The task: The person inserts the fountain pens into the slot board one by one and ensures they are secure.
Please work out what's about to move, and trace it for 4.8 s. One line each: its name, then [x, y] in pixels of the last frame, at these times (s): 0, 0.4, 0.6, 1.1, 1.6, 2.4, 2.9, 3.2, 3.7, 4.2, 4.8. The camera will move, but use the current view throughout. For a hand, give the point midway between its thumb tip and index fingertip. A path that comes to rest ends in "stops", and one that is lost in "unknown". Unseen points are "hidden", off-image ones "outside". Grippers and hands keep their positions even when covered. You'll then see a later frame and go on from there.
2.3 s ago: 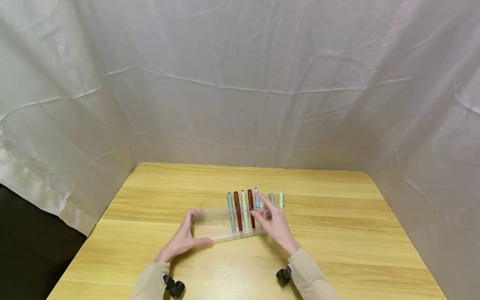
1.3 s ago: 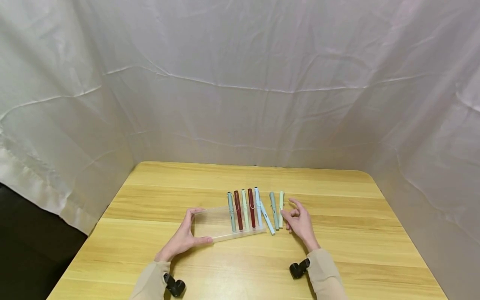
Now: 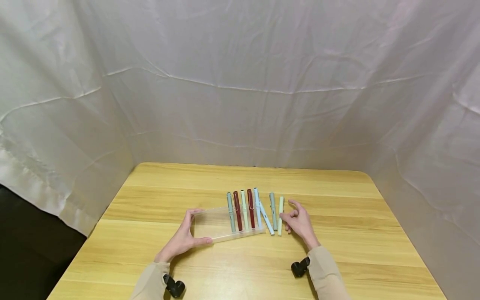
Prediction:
pale green fountain pen: [281, 216] [281, 219] [281, 219] [284, 221] [285, 220] [287, 219] [289, 216] stops

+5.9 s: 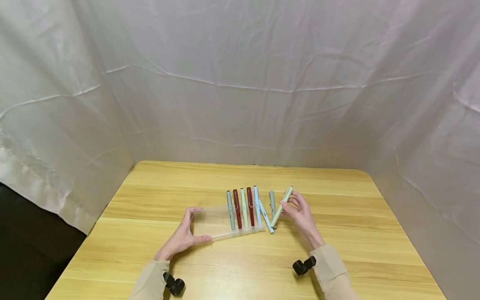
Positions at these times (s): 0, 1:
pale green fountain pen: [282, 207] [261, 204]
right hand: [284, 197] [265, 196]

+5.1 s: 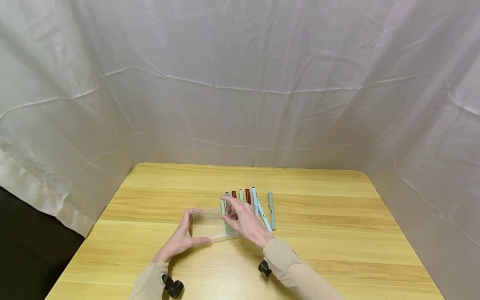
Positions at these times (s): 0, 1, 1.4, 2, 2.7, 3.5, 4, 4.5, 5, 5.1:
right hand: [222, 208] [220, 203] [220, 202] [222, 202] [269, 201] [280, 206] stops

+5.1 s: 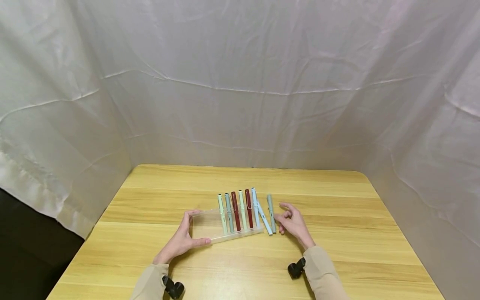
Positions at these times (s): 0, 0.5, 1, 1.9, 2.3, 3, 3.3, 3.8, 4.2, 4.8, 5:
right hand: [278, 210] [278, 210] [277, 209] [277, 207] [277, 207] [276, 207] [276, 206] [277, 205] [278, 203] [276, 200] [275, 199]

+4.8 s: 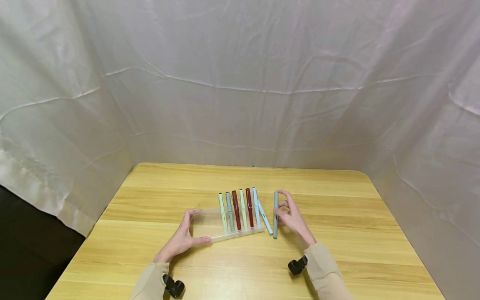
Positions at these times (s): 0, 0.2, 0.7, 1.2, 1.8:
gray-green fountain pen: [275, 214] [275, 213] [270, 209] [262, 205] hidden
right hand: [277, 199] [276, 198] [271, 195] [263, 192] unknown

